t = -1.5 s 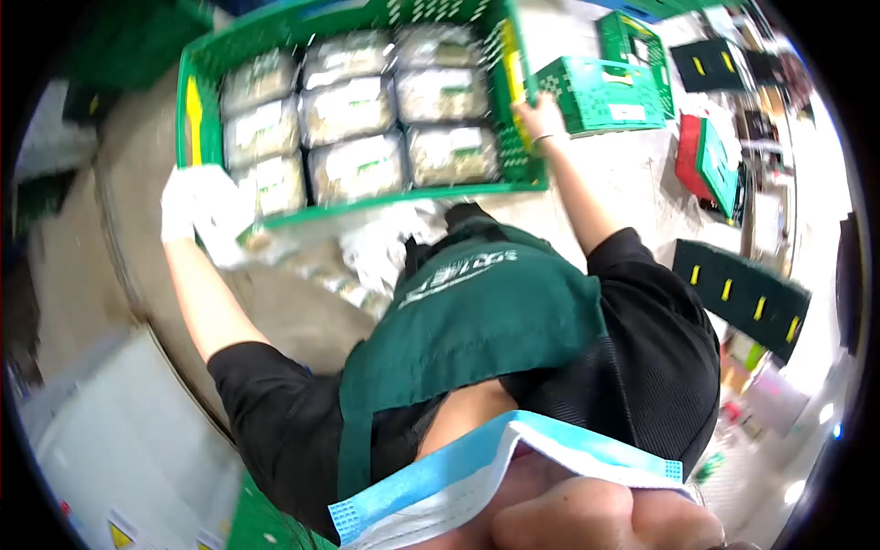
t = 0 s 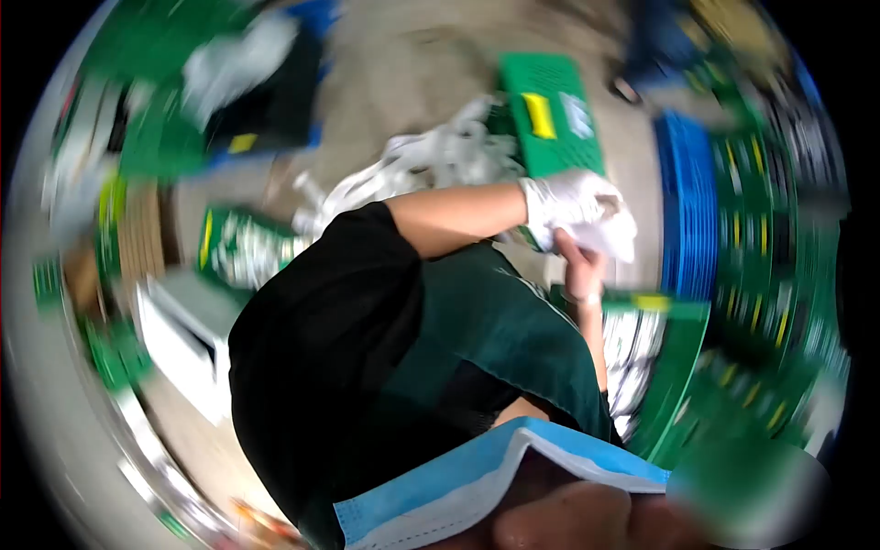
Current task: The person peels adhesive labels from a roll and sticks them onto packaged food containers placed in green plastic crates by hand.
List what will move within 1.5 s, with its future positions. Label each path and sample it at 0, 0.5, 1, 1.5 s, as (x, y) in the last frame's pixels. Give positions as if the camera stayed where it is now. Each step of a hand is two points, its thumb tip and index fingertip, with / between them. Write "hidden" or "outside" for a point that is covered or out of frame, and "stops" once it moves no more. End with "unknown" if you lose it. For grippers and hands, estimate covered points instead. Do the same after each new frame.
long strip of adhesive labels: (529, 236) (564, 208) outside (478, 116)
left hand: (609, 218)/(619, 209) (354, 202)/(353, 204) (769, 182)/(774, 148) (538, 224)/(541, 146)
right hand: (567, 234)/(573, 219) (823, 236)/(822, 213) (810, 274)/(808, 254) (592, 203)/(571, 180)

